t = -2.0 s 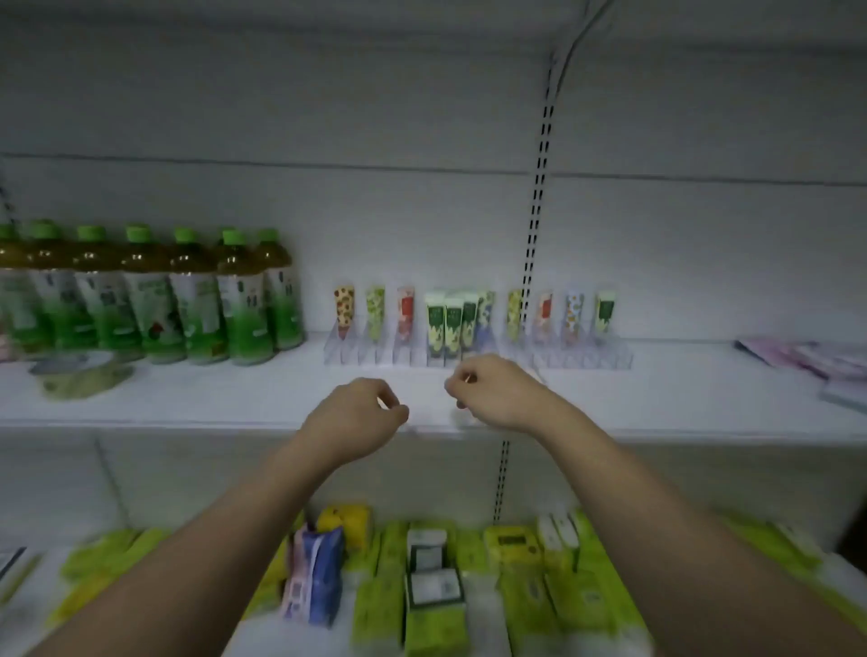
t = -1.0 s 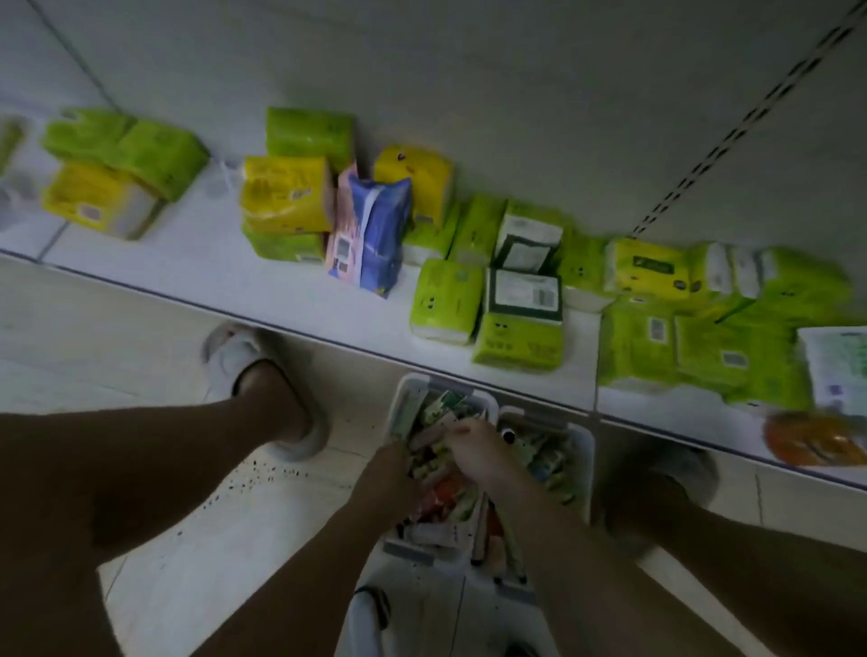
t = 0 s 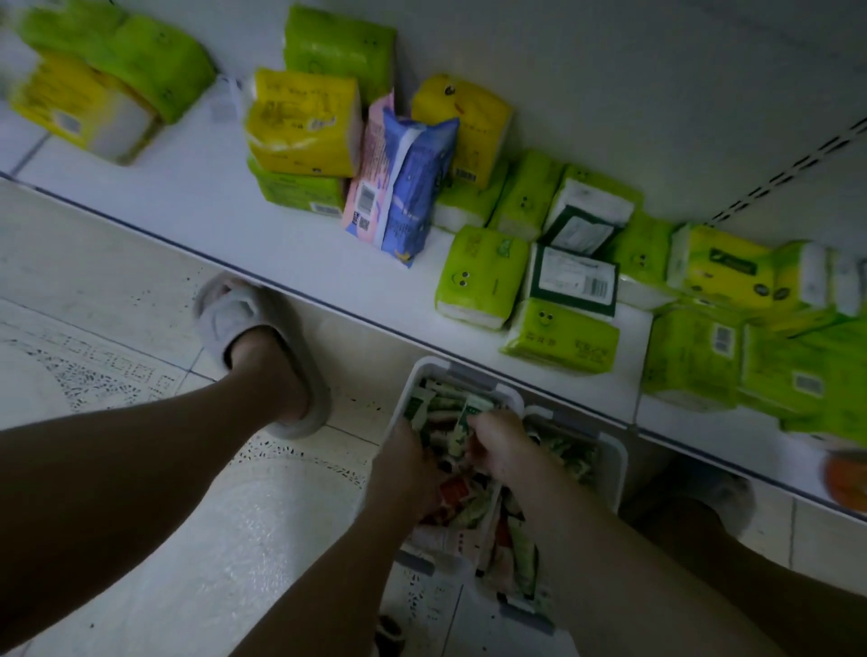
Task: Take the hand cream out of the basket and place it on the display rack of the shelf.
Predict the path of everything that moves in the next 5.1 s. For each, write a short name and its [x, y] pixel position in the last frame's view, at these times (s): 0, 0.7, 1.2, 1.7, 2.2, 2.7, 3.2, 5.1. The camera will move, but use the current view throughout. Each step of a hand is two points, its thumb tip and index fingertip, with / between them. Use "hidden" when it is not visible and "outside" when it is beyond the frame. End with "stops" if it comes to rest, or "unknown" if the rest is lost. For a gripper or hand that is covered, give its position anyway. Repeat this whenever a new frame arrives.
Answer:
white and green hand cream tube: [467, 421] [584, 394] hidden hidden hidden hidden hidden hidden
left hand: [454, 448]/[427, 434] [536, 334]/[541, 327] unknown
right hand: [472, 422]/[461, 428] [614, 333]/[649, 412] unknown

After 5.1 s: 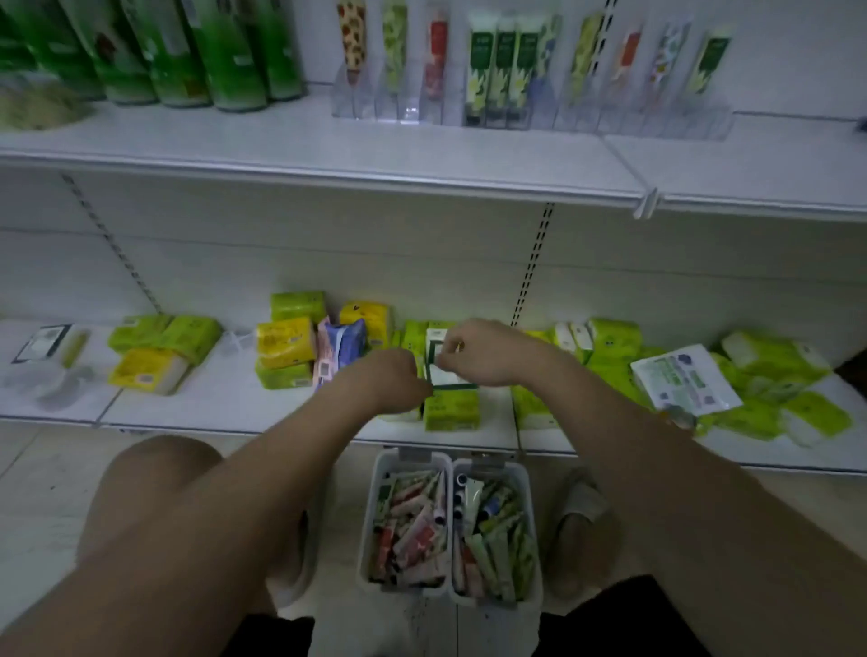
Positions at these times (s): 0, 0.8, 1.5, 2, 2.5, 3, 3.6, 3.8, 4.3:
white and green hand cream tube: hidden [385, 487] [353, 503] [327, 518] [354, 508] [365, 518] [363, 515] stops
left hand: [430, 382]/[409, 379] [428, 525]/[401, 506] [418, 513]/[396, 494] [335, 532]/[328, 532] [359, 526]/[357, 520] [374, 529]/[368, 530] stops
right hand: [437, 358]/[460, 376] [425, 507]/[416, 535] [438, 521]/[434, 528] [424, 579]/[415, 563] [416, 527]/[412, 528] [445, 513]/[442, 518] [431, 539]/[422, 524] [415, 552]/[417, 557] [397, 582]/[399, 556]

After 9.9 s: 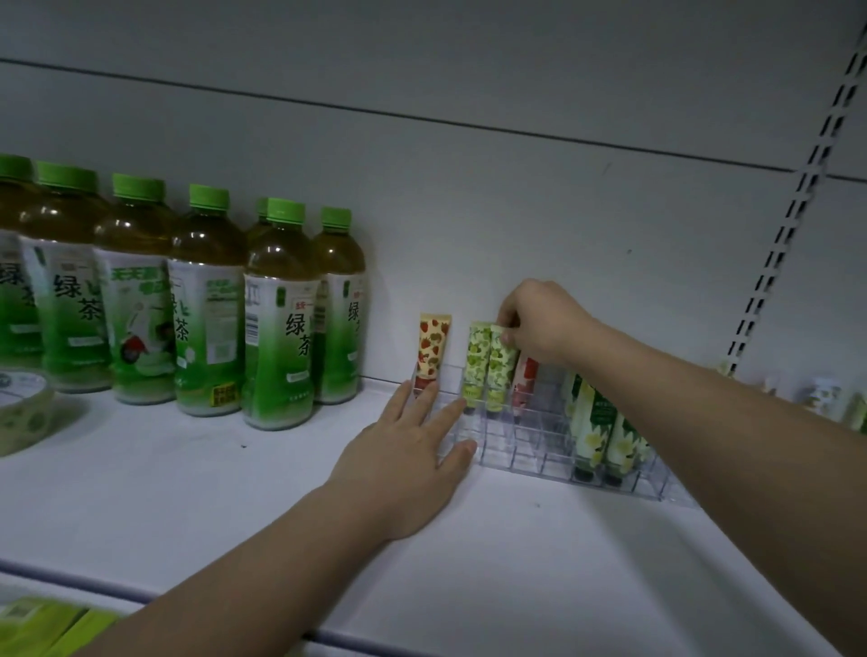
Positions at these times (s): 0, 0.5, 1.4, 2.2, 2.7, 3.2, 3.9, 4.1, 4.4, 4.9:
strawberry-print hand cream tube: hidden hidden hidden hidden hidden outside outside outside outside [372, 413]
strawberry-print hand cream tube: hidden hidden hidden hidden hidden outside outside outside outside [510, 414]
left hand: [473, 437]/[466, 386] [481, 465]/[452, 429] outside unknown
right hand: [504, 334]/[504, 333] [540, 325]/[556, 359] outside unknown

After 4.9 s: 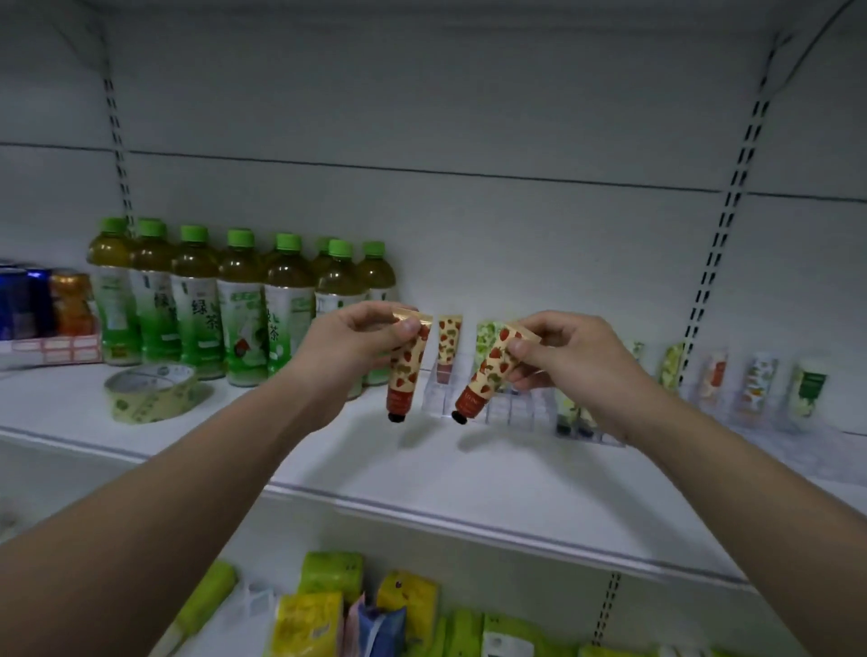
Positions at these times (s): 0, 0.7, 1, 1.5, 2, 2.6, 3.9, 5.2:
strawberry-print hand cream tube: [405, 366] [438, 318] [439, 319] [441, 323] [443, 330] [442, 343] [442, 402] hidden
strawberry-print hand cream tube: [489, 373] [468, 317] [468, 332] [463, 347] [464, 345] [466, 347] [466, 347] hidden
left hand: [415, 326]/[420, 317] [435, 298]/[432, 287] [433, 301]/[431, 290] [442, 307]/[440, 294] [441, 314]/[442, 301] [444, 328]/[448, 319] outside/[463, 621] unknown
right hand: [512, 345]/[504, 340] [474, 290]/[473, 287] [474, 306]/[470, 305] [468, 319]/[463, 316] [472, 319]/[461, 313] [486, 289]/[478, 288] outside/[499, 646] unknown

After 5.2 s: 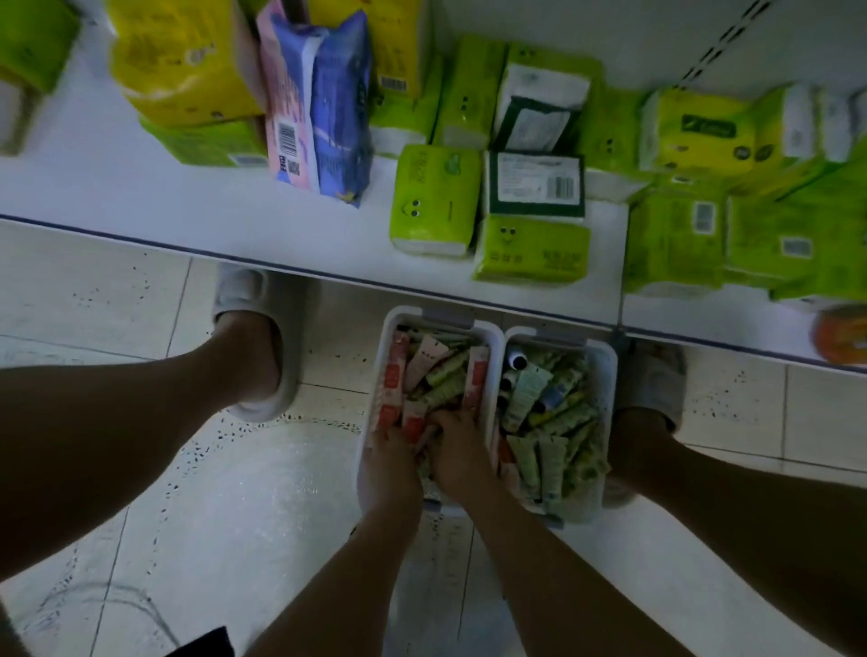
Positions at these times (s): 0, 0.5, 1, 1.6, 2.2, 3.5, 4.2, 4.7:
strawberry-print hand cream tube: hidden hidden hidden hidden [428, 426] [388, 415] hidden hidden

